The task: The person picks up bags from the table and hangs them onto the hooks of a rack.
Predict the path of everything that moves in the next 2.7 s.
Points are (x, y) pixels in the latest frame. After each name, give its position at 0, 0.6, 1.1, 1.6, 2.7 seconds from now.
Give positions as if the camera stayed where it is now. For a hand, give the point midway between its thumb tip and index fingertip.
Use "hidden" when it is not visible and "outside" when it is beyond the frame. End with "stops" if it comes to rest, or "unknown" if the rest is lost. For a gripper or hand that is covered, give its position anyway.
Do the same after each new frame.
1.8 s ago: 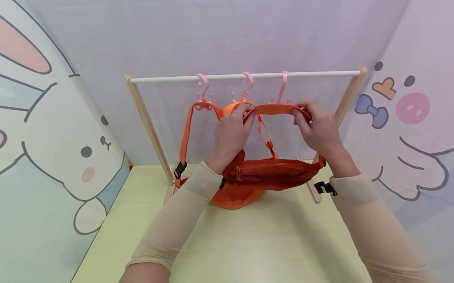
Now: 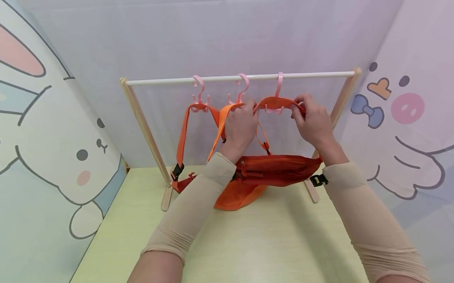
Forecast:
dark orange waist bag: (273, 170) (271, 173) (269, 174) (268, 175) (264, 173)
left hand: (258, 108) (261, 117) (262, 122) (260, 129) (251, 142)
right hand: (295, 102) (293, 109) (292, 113) (293, 115) (295, 121)

